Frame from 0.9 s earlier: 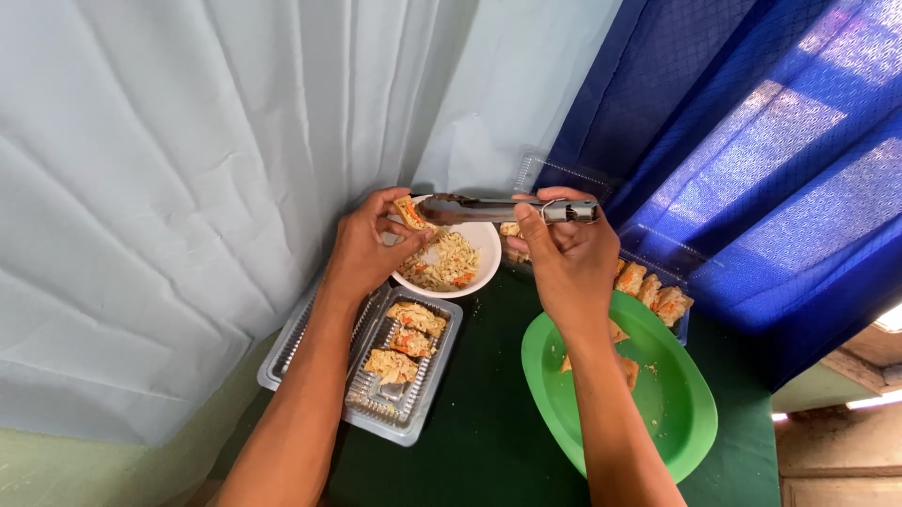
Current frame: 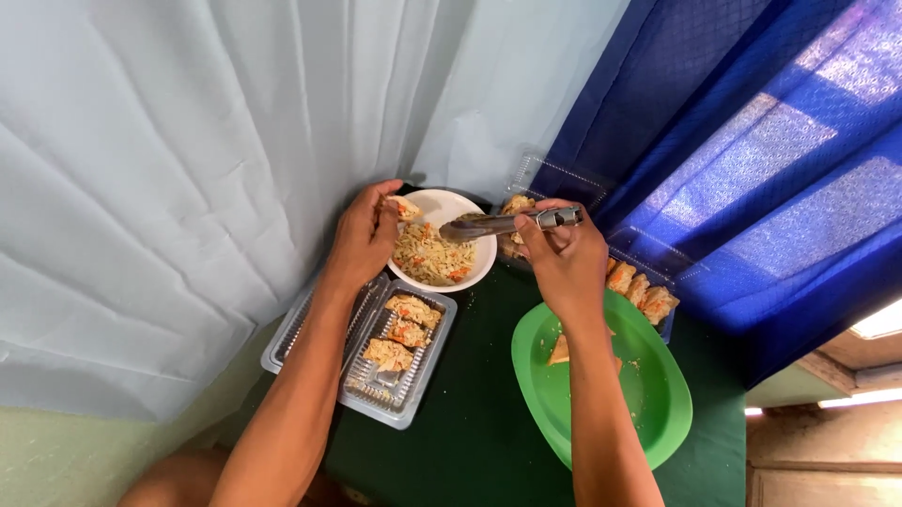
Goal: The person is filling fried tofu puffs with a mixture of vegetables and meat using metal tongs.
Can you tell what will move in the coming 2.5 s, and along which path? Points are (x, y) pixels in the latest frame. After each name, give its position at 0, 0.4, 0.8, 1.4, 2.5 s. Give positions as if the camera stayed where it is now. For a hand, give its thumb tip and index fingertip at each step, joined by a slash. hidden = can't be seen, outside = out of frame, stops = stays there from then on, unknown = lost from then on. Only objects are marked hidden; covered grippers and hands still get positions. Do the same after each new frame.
metal tongs: (507, 224) (496, 230) (486, 242) (460, 251) (462, 257)
stuffed fried tofu puff: (403, 210) (395, 209) (372, 225) (321, 275) (290, 320)
clear plastic clamshell container: (364, 342) (364, 342) (364, 342) (364, 365) (354, 380)
left hand: (388, 209)/(400, 187) (391, 210)/(397, 185) (368, 224)/(372, 199) (308, 278)/(311, 244) (280, 323)/(280, 293)
right hand: (520, 219)/(535, 210) (507, 227)/(524, 214) (490, 254)/(509, 231) (474, 290)/(488, 253) (353, 267)/(349, 269)

